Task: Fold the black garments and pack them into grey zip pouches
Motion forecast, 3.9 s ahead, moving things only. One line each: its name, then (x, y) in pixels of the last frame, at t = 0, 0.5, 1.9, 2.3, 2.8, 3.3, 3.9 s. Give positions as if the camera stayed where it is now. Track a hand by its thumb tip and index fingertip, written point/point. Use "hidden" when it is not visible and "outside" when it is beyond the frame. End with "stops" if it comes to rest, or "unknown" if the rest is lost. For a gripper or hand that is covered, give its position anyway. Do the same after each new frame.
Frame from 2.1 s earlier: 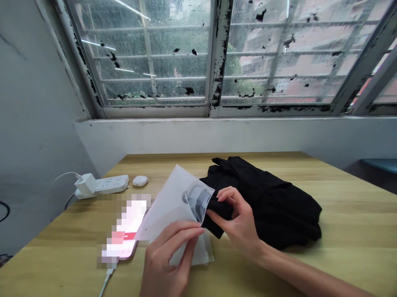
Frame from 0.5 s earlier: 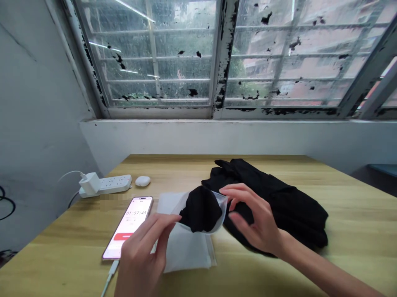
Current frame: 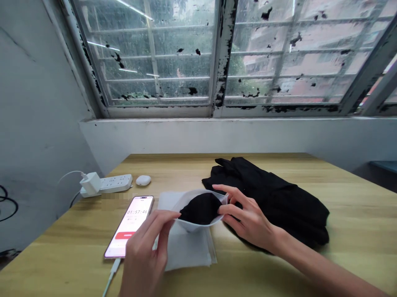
small frosted grey zip pouch: (198, 216) (204, 218) (207, 215) (203, 208) (207, 200) (205, 203) (199, 210)
small folded black garment: (201, 209) (205, 209) (206, 204) (202, 199) (207, 193) (211, 203) (204, 205)
left hand: (170, 221)/(181, 219) (177, 214)/(188, 201) (187, 204)/(178, 201) (183, 194)/(180, 191) (183, 186)/(172, 188) (185, 187)/(172, 188) (188, 193)/(178, 195)
right hand: (222, 207)/(219, 216) (221, 212)/(224, 215) (227, 215)/(240, 211) (213, 196)/(225, 207) (219, 192)/(234, 199) (223, 190)/(227, 196) (208, 206)/(197, 204)

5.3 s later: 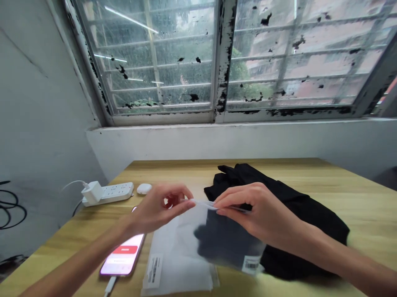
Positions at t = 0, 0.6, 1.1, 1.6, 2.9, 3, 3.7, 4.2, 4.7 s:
small frosted grey zip pouch: (220, 237) (206, 230) (204, 231) (201, 229) (204, 227) (206, 226) (199, 225) (211, 202) (218, 201)
small folded black garment: (226, 238) (211, 231) (208, 231) (208, 230) (211, 228) (212, 227) (206, 226) (215, 206) (219, 202)
left hand: (195, 201)/(188, 210) (178, 213)/(180, 215) (178, 213)/(182, 214) (173, 210)/(175, 213) (175, 209)/(173, 221) (178, 207)/(176, 219) (163, 212)/(167, 223) (170, 220)/(165, 236) (186, 248)/(187, 230)
right hand: (216, 207)/(212, 219) (206, 212)/(200, 220) (203, 213)/(197, 221) (202, 212)/(198, 222) (229, 206)/(228, 214) (232, 207)/(230, 215) (241, 206)/(240, 212) (236, 203)/(237, 210) (234, 198)/(238, 205)

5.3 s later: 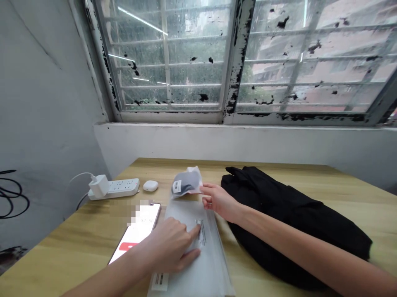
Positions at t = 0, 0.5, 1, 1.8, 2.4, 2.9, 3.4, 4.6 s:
large black garment: (298, 221) (298, 221) (288, 233) (282, 230) (276, 236) (275, 237) (281, 229) (279, 235)
left hand: (195, 251)/(194, 232) (194, 250)/(195, 230) (194, 247)/(196, 228) (193, 244)/(196, 226) (192, 245)/(195, 227) (190, 242)/(194, 226) (187, 234)/(190, 229) (194, 219)/(191, 227)
right hand: (196, 189)/(197, 189) (206, 201)/(199, 195) (271, 198)/(264, 193) (273, 198)/(275, 206) (261, 217)/(255, 206) (288, 205)/(281, 215) (292, 201)/(280, 201) (291, 203)/(289, 203)

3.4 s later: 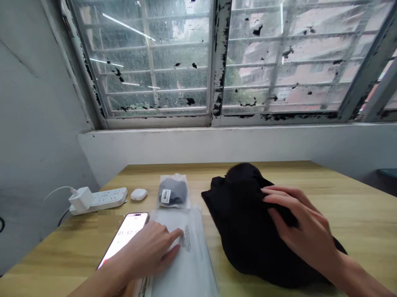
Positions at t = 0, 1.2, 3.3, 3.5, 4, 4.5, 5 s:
large black garment: (261, 231) (258, 238) (235, 243) (246, 241) (259, 236) (263, 241) (260, 240)
large frosted grey zip pouch: (180, 262) (180, 262) (180, 262) (180, 262) (180, 262) (167, 269) (175, 262)
left hand: (174, 245)/(178, 239) (178, 229)/(175, 237) (164, 189)/(165, 202) (173, 209)/(175, 210) (178, 249)/(170, 234) (166, 224)/(164, 229) (178, 225)/(179, 222)
right hand: (270, 202)/(258, 203) (269, 204)/(267, 204) (257, 165)/(262, 171) (265, 171)/(266, 173) (231, 237)/(223, 214) (234, 206)/(238, 213) (238, 202)/(238, 204)

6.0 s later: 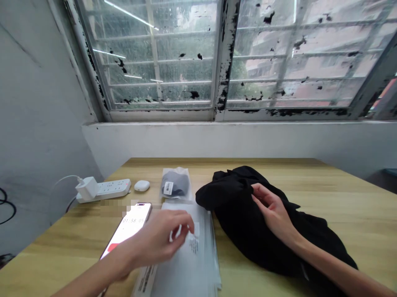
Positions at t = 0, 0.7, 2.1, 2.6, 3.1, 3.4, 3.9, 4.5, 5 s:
large black garment: (264, 228) (243, 246) (243, 246) (244, 238) (236, 229) (237, 233) (239, 251) (243, 248) (245, 229)
left hand: (182, 231)/(191, 239) (178, 222)/(176, 224) (184, 211)/(181, 220) (185, 214)/(182, 218) (173, 181)/(166, 179) (169, 197)/(174, 194) (170, 223)/(168, 232) (170, 222)/(165, 221) (163, 207)/(164, 208)
right hand: (242, 192)/(248, 198) (253, 196)/(244, 190) (258, 182)/(258, 194) (263, 177)/(257, 187) (256, 165)/(253, 171) (259, 180)/(255, 182) (253, 224)/(264, 222) (265, 207)/(265, 208) (228, 249)/(216, 231)

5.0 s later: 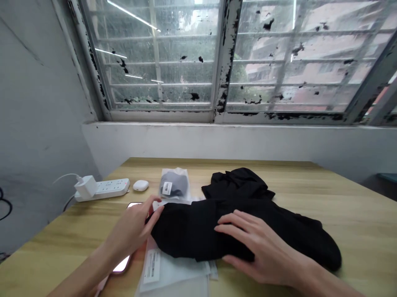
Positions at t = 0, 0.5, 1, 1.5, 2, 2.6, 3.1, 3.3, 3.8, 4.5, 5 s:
large black garment: (242, 229) (243, 226) (241, 230) (250, 237) (257, 234) (262, 235) (263, 235) (261, 235) (260, 236) (253, 237) (253, 237)
left hand: (162, 207)/(163, 208) (165, 215)/(159, 225) (155, 194)/(151, 199) (166, 199)/(167, 207) (209, 197)/(206, 219) (205, 223)/(215, 219) (212, 243)/(218, 208) (212, 243)/(217, 208) (214, 245)/(218, 213) (203, 220)/(208, 207) (194, 214)/(195, 203)
right hand: (226, 249)/(214, 231) (228, 237)/(218, 235) (217, 243)/(206, 230) (228, 222)/(223, 228) (235, 209)/(234, 212) (226, 219)/(223, 226) (233, 220)/(218, 218) (230, 227)/(216, 227) (232, 221)/(222, 226) (251, 205)/(259, 206) (252, 201)/(257, 200)

